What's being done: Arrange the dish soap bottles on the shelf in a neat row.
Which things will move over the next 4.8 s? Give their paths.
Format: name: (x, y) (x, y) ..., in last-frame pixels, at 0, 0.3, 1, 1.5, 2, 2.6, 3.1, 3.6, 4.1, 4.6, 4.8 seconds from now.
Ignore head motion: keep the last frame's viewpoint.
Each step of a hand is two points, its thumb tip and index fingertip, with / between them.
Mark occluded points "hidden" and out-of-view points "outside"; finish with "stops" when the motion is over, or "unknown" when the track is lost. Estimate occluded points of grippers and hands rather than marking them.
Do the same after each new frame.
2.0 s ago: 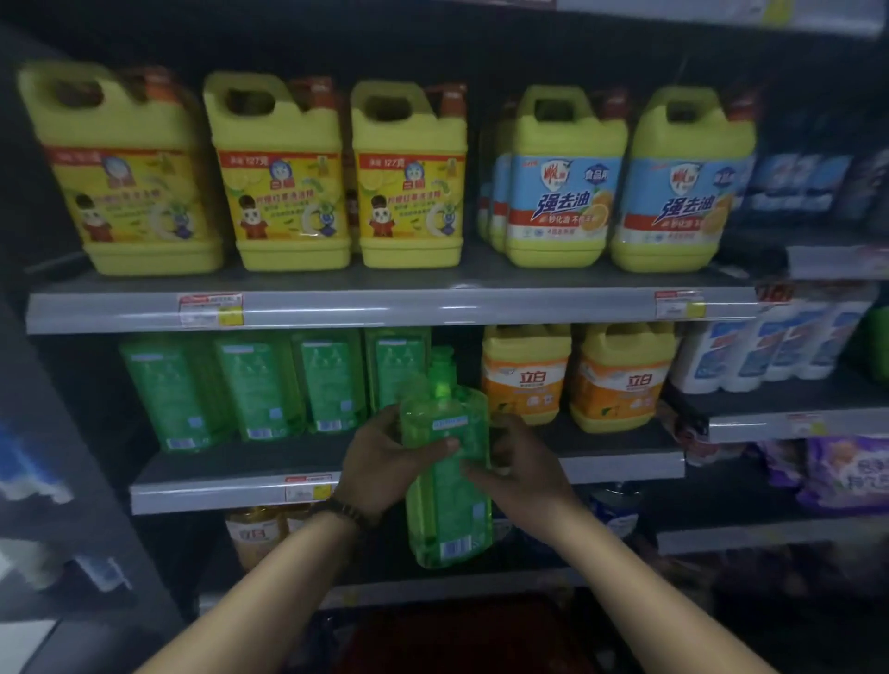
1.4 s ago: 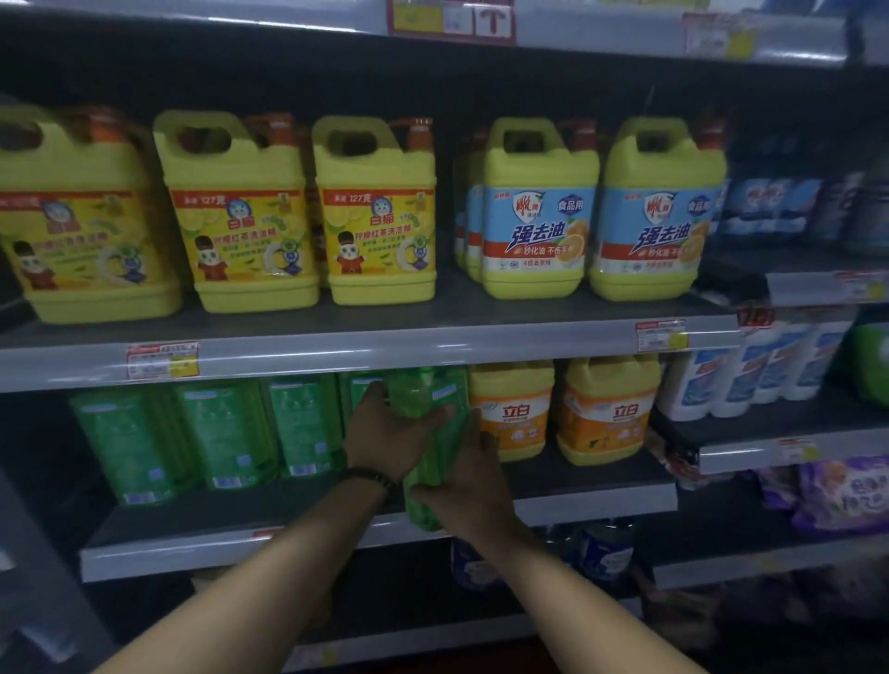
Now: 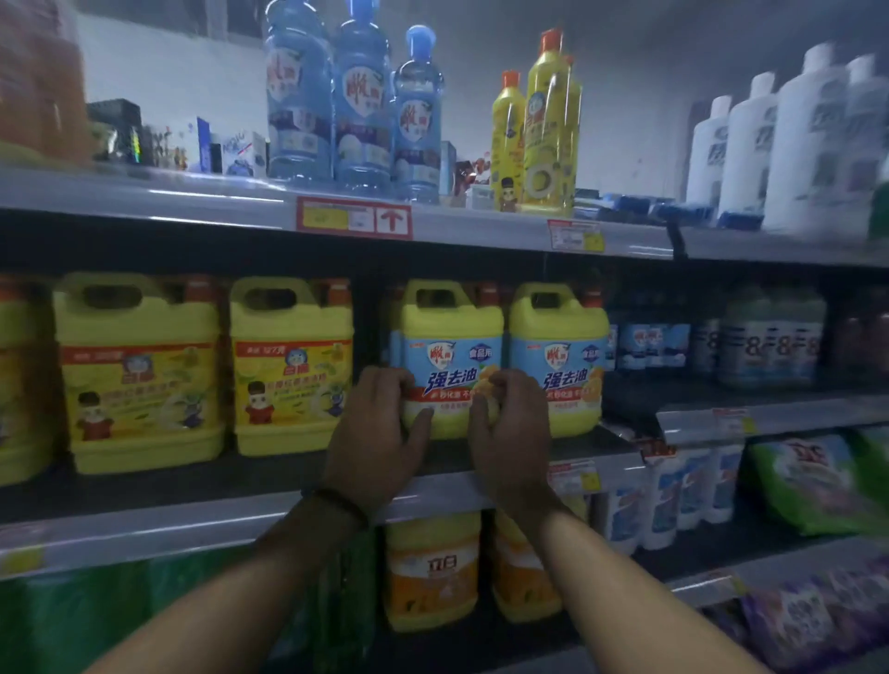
yellow jug with blue label: (558, 360) (558, 360) (558, 360) (558, 360) (558, 360) (558, 360) (559, 358) (556, 360) (558, 363) (538, 361) (538, 358)
left hand: (425, 409)/(409, 388) (440, 415)/(403, 368) (437, 425)/(397, 362) (470, 434)/(427, 364) (433, 414)/(399, 374) (422, 409)/(412, 394) (472, 427)/(450, 375) (497, 431)/(470, 362) (498, 436)/(475, 365) (484, 428)/(442, 358) (479, 428)/(440, 359)
right hand: (483, 394)/(493, 381) (474, 403)/(502, 374) (466, 396)/(502, 366) (495, 405)/(483, 395) (459, 412)/(486, 375) (475, 411)/(474, 380) (538, 393)/(552, 375) (555, 390)/(586, 362) (541, 388)/(598, 382) (518, 390)/(559, 384) (503, 388)/(546, 382)

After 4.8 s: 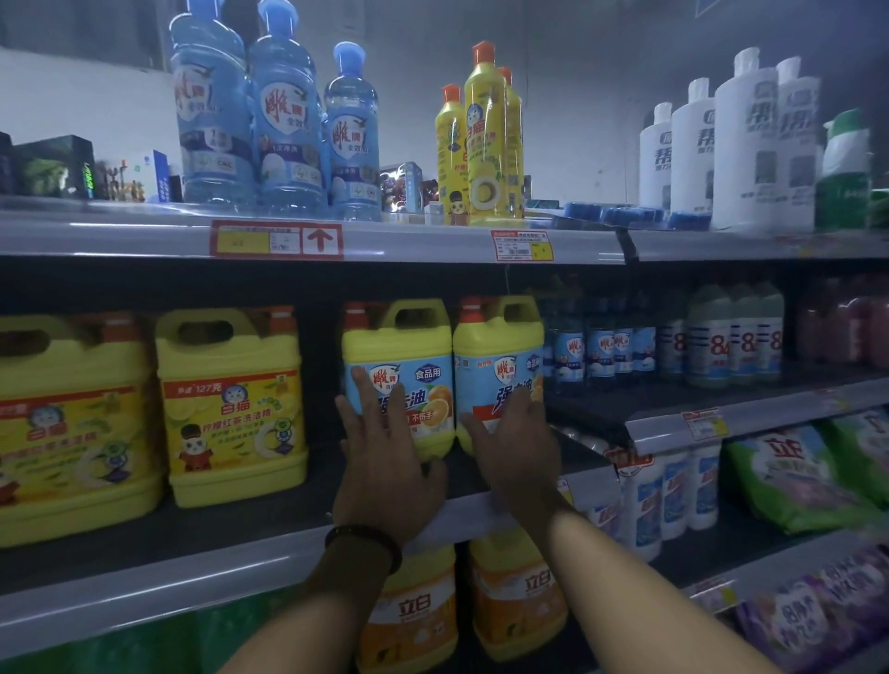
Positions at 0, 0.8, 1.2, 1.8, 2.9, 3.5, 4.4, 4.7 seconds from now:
yellow jug with blue label: (399, 381) (406, 380) (411, 382) (424, 381) stops
yellow jug with blue label: (499, 375) (509, 370) (513, 371) (523, 369) stops
left hand: (439, 456)/(393, 385) (447, 462)/(415, 389) (402, 470)/(388, 418) (186, 497)/(180, 446) (215, 502)/(187, 413) (195, 471)/(166, 413) (178, 482)/(183, 466) (8, 515)/outside
right hand: (464, 410)/(510, 400) (491, 414)/(544, 371) (488, 422)/(513, 399) (256, 437)/(294, 408) (247, 460)/(245, 439) (219, 456)/(296, 385) (245, 462)/(269, 413) (254, 463)/(265, 436)

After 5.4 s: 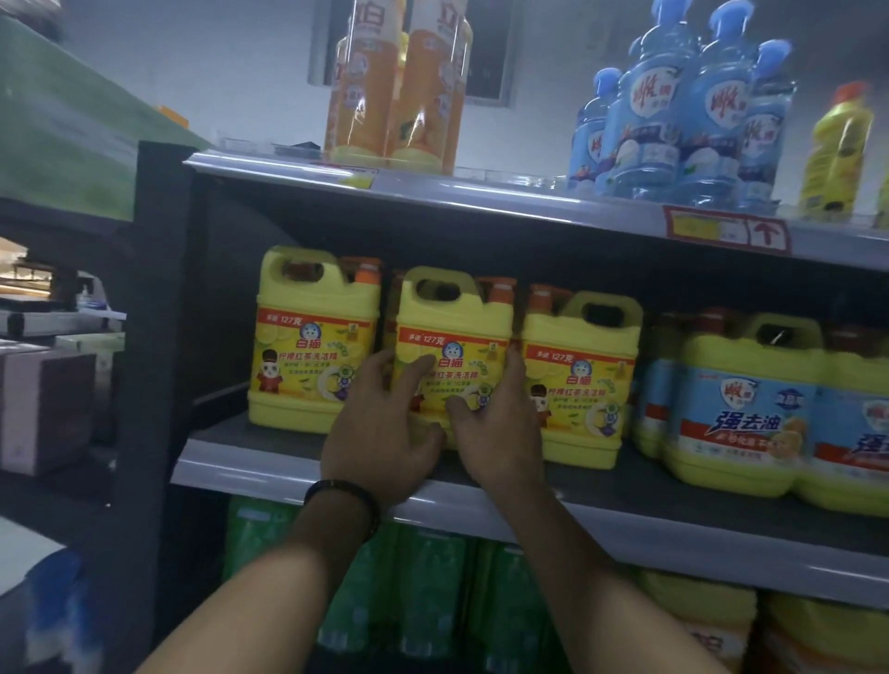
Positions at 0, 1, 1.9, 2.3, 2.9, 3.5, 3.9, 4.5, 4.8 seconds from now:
yellow jug with cartoon label: (314, 342) (314, 342) (314, 342) (316, 342) (316, 338) (332, 344) (327, 340) (323, 337) (314, 336)
left hand: (438, 425)/(426, 354) (429, 396)/(398, 353) (413, 414)/(415, 389) (323, 397)/(310, 346) (332, 391)/(302, 327) (337, 386)/(298, 353) (280, 395)/(270, 350) (314, 395)/(277, 346) (313, 401)/(289, 344)
right hand: (450, 392)/(510, 340) (471, 394)/(478, 355) (473, 409)/(463, 359) (446, 414)/(450, 378) (330, 385)/(370, 331) (360, 378)/(343, 355) (352, 382)/(355, 340) (340, 401)/(347, 349) (351, 398)/(342, 354)

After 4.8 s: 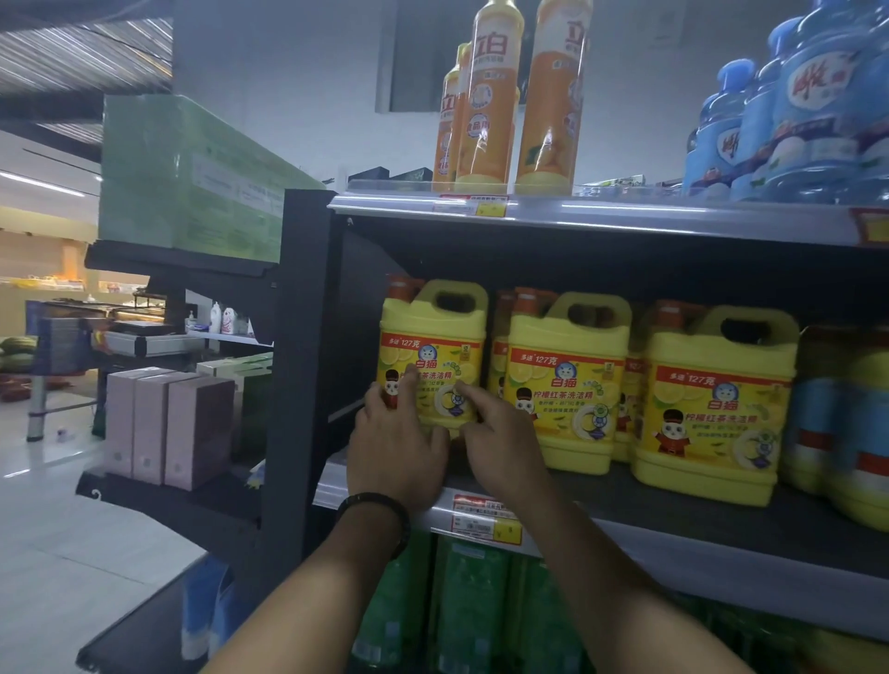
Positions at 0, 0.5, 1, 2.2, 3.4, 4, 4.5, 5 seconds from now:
yellow jug with cartoon label: (714, 403) (714, 403) (714, 403) (673, 395) (592, 354) stops
yellow jug with cartoon label: (564, 381) (565, 381) (544, 377) (556, 377) (622, 415) stops
yellow jug with cartoon label: (432, 361) (433, 362) (436, 361) (450, 364) hidden hidden hidden hidden
left hand: (435, 426)/(409, 369) (482, 423)/(417, 366) (521, 410)/(455, 348) (642, 463)/(596, 389) outside outside outside outside
right hand: (473, 424)/(459, 378) (584, 433)/(614, 391) (557, 449)/(580, 381) (703, 473)/(755, 406) outside outside outside outside

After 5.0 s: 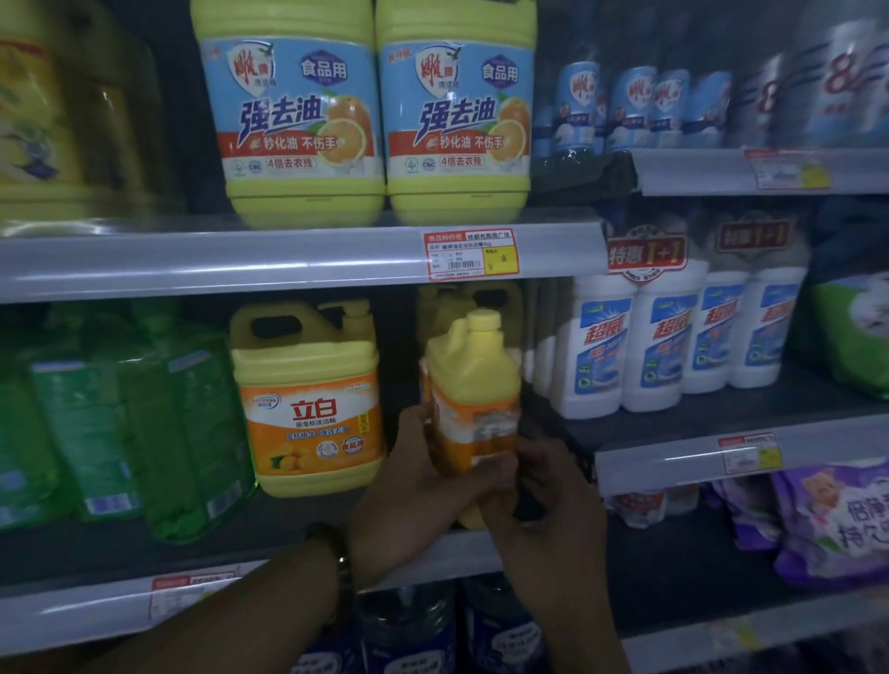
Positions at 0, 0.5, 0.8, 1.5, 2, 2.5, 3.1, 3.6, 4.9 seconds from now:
yellow jug with orange label: (472, 414) (480, 396) (480, 386) (488, 379) stops
yellow jug with orange label: (308, 397) (308, 397) (308, 397) (308, 397) (310, 396) (313, 396) (338, 423) (350, 409) (363, 402)
left hand: (508, 467)/(460, 408) (461, 420)/(445, 378) (450, 422)/(430, 403) (477, 441)/(480, 388) (302, 512)/(294, 450) (299, 506)/(272, 424) (367, 465)/(355, 438) (328, 464)/(321, 417) (148, 566)/(163, 526)
right hand: (487, 478)/(500, 448) (487, 496)/(497, 431) (487, 494)/(491, 427) (470, 490)/(482, 437) (348, 476)/(376, 417) (317, 472)/(389, 390) (374, 495)/(362, 436) (386, 496)/(384, 435) (199, 597)/(231, 510)

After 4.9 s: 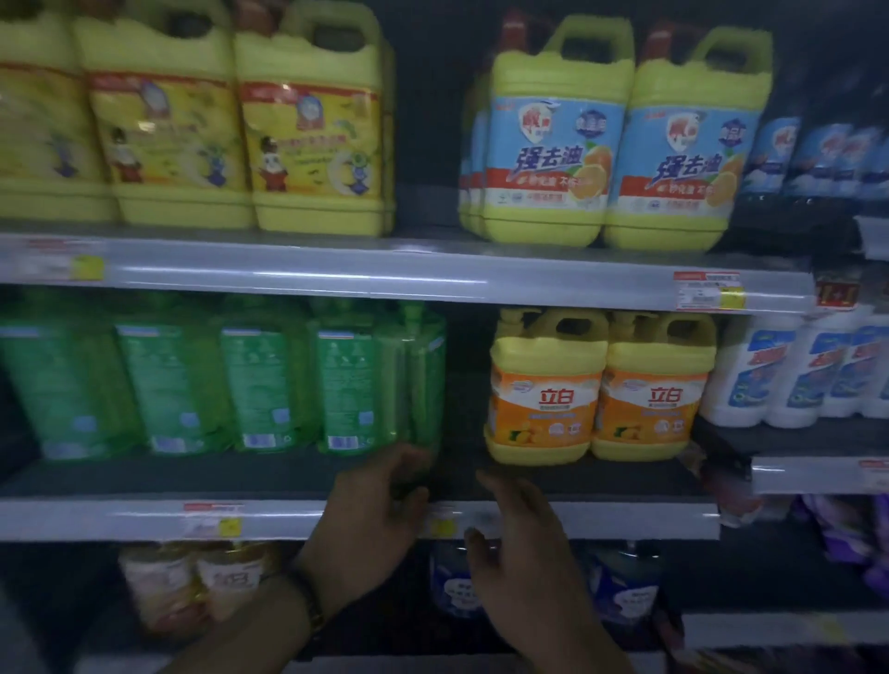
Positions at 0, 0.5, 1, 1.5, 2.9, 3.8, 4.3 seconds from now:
green dish soap pump bottle: (58, 378) (58, 378) (50, 373) (64, 376) (56, 374) (62, 367) (35, 365)
left hand: (417, 493)/(431, 465) (68, 517)/(79, 472) (28, 445)/(25, 402) (53, 433)/(53, 390) (30, 476)/(58, 403) (90, 468)/(78, 403) (158, 397)/(138, 372)
right hand: (467, 520)/(475, 461) (132, 496)/(162, 439) (81, 458)/(97, 401) (91, 463)/(117, 402) (65, 466)/(104, 383) (107, 434)/(120, 411) (176, 449)/(213, 396)

